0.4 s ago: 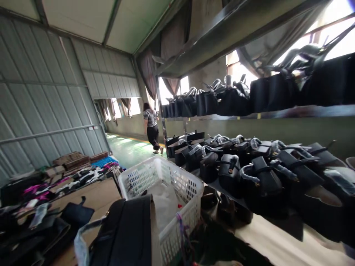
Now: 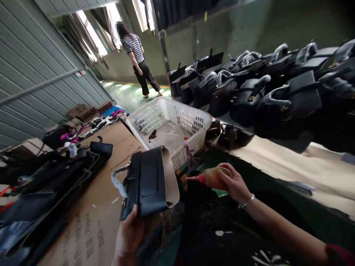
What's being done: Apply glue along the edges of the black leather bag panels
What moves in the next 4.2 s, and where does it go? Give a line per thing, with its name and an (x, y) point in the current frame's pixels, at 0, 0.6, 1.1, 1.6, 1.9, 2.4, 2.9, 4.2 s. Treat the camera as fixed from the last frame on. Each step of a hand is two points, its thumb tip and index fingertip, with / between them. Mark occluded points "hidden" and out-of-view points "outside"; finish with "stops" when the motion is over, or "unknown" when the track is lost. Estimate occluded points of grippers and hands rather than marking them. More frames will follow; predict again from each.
glue squeeze bottle with red nozzle: (212, 178) (197, 167) (204, 171) (200, 174) (204, 186) (201, 171) (206, 192) (199, 208)
right hand: (217, 170)/(217, 167) (200, 161)/(202, 159) (206, 165)/(207, 163) (201, 167)/(202, 166) (205, 177)/(205, 176) (204, 165)/(205, 164) (208, 182)/(208, 181) (200, 194)/(193, 197)

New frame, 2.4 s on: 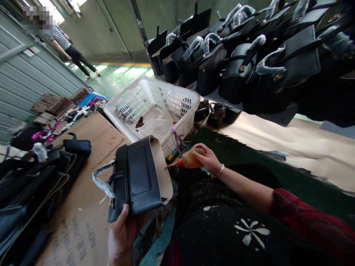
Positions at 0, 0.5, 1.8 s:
glue squeeze bottle with red nozzle: (190, 159) (197, 179) (190, 201)
left hand: (126, 201)/(125, 191) (128, 200)/(125, 191) (125, 210)/(124, 204)
right hand: (193, 153)/(195, 151) (197, 170)/(198, 168) (189, 187)/(182, 190)

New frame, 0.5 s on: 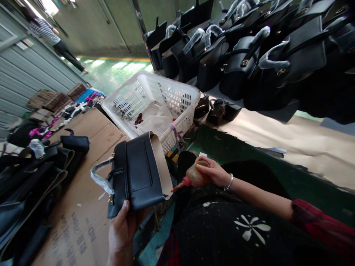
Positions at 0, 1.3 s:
glue squeeze bottle with red nozzle: (195, 175) (188, 197)
left hand: (127, 197)/(123, 188) (124, 206)/(123, 200)
right hand: (196, 167)/(197, 164) (188, 183)/(181, 186)

